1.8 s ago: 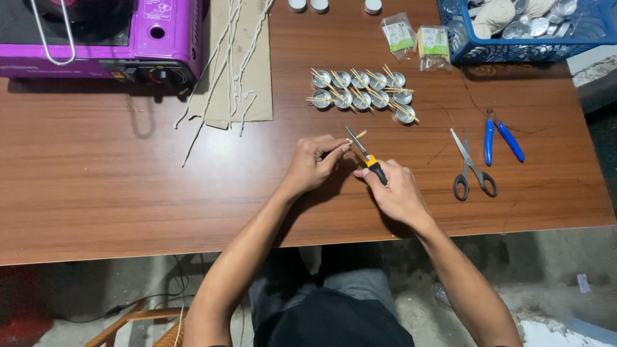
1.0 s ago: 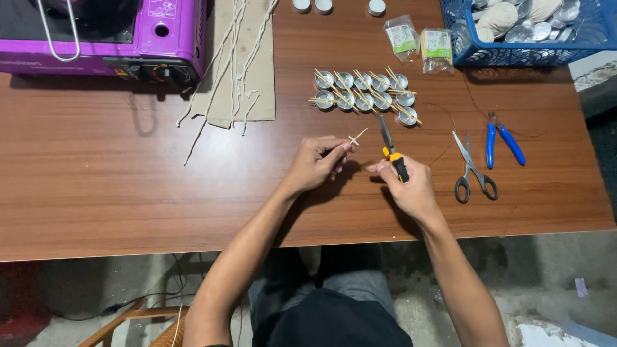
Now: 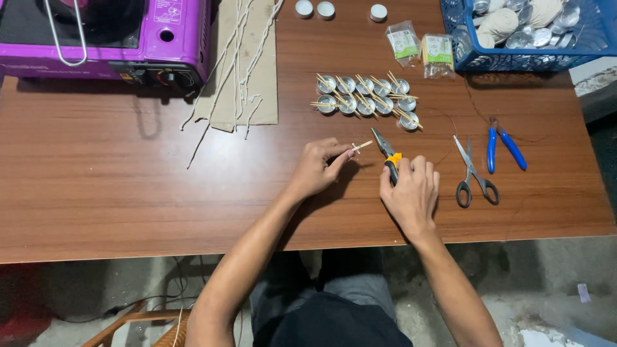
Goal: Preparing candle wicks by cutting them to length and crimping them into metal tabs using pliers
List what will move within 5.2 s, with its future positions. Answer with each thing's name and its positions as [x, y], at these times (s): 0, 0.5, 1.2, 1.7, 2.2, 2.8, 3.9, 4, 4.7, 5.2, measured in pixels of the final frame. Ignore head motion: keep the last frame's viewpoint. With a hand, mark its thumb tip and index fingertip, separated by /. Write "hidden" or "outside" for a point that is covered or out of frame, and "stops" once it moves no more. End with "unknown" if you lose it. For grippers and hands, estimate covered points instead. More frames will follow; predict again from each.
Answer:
toothpick holder with wick: [356, 148] [358, 154] [358, 159] [358, 159] [360, 160] [365, 165] [370, 163] stops
left hand: [351, 153]/[358, 153] [355, 159]/[360, 158] [355, 164]/[360, 162] [356, 165]/[360, 163] [354, 164]/[357, 168] [351, 170]/[354, 172] [357, 167]/[360, 169] [356, 168]/[360, 170] [358, 166]/[355, 172] [358, 165]/[354, 172]
right hand: [388, 171]/[400, 172] [380, 160]/[378, 151] [366, 160]/[365, 158] [364, 161]/[364, 159] [365, 163]/[363, 160] [370, 167]/[368, 166] [371, 167]/[373, 162] [371, 167]/[373, 162] [371, 166]/[371, 155] [370, 164]/[371, 157]

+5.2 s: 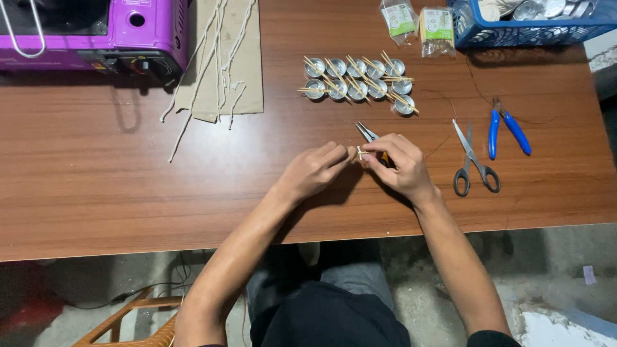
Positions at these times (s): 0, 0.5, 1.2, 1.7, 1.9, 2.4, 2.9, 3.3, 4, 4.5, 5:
toothpick holder with wick: [361, 152] [361, 152] [361, 153] [363, 153] [366, 155] [366, 157] [364, 160] [366, 166] [363, 151] [355, 145] [354, 146]
left hand: [347, 156]/[344, 163] [345, 157]/[349, 157] [346, 157]/[347, 159] [348, 158]/[351, 157] [350, 161]/[350, 164] [355, 161]/[351, 167] [352, 161]/[350, 163] [352, 168]/[351, 165] [351, 153]/[354, 151] [349, 148]/[355, 140] [346, 150]/[351, 142]
right hand: [361, 156]/[362, 147] [362, 155]/[363, 150] [363, 154]/[363, 150] [370, 156]/[366, 152] [370, 158]/[370, 155] [372, 158]/[369, 157] [371, 160]/[370, 163] [369, 165]/[367, 168] [367, 159]/[364, 150] [363, 148]/[360, 142] [362, 147]/[359, 140]

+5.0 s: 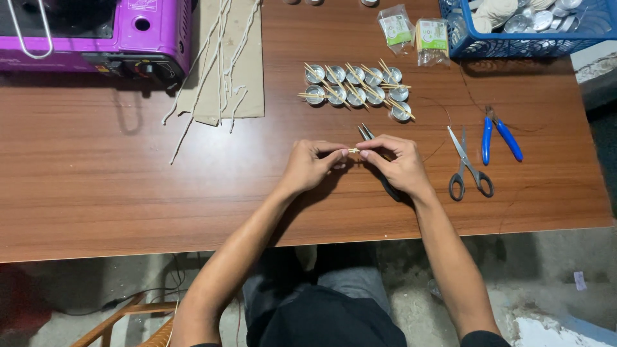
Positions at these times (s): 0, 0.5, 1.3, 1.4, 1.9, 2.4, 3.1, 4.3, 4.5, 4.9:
yellow and black needle-nose pliers: [380, 154] [382, 158] [401, 171] [399, 178] [374, 182] [365, 177] [361, 173] [356, 174] stops
toothpick holder with wick: [353, 150] [351, 147] [347, 143] [348, 144] [346, 139] [343, 137] [342, 138] stops
left hand: [345, 154]/[350, 147] [349, 152]/[352, 144] [341, 146]/[341, 147] [342, 147]/[343, 148] [341, 142]/[341, 146] stops
right hand: [361, 152]/[358, 145] [374, 173]/[394, 161] [399, 173]/[388, 188] [395, 181]/[382, 198] [373, 182]/[367, 200] [362, 181]/[361, 200] [359, 177]/[359, 198] [355, 181]/[354, 198] [352, 181]/[359, 192] [353, 194]/[350, 192]

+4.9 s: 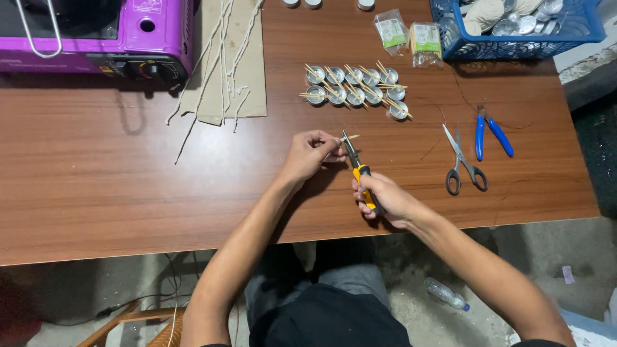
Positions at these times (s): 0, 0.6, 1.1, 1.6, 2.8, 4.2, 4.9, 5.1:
yellow and black needle-nose pliers: [361, 172] [361, 171] [358, 170] [359, 171] [408, 151] [404, 143] stops
left hand: [342, 140]/[341, 143] [341, 140]/[341, 145] [336, 137]/[338, 156] stops
right hand: [356, 189]/[353, 187] [357, 188]/[358, 184] [356, 187]/[348, 186] [357, 191]/[340, 188] [399, 168]/[410, 145] [349, 147]/[347, 143] stops

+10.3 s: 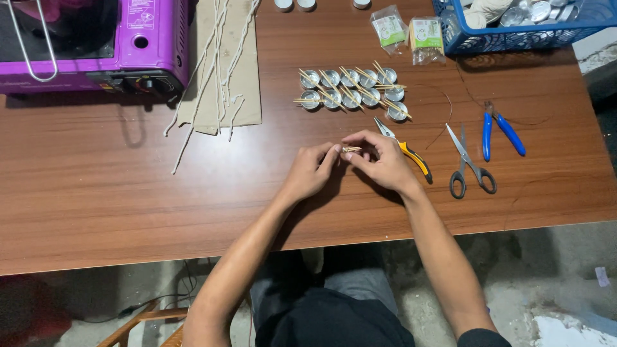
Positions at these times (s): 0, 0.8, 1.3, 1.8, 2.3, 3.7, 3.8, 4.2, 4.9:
empty aluminium tealight cup: hidden hidden hidden hidden [560, 8] [383, 114] stops
right hand: [347, 158]/[344, 142] [344, 153]/[339, 146] [414, 86]/[419, 72] [508, 9]/[518, 13] [551, 2]/outside [383, 126]/[379, 125] [381, 125]/[377, 123] [357, 151]/[354, 144] [358, 153]/[354, 150]

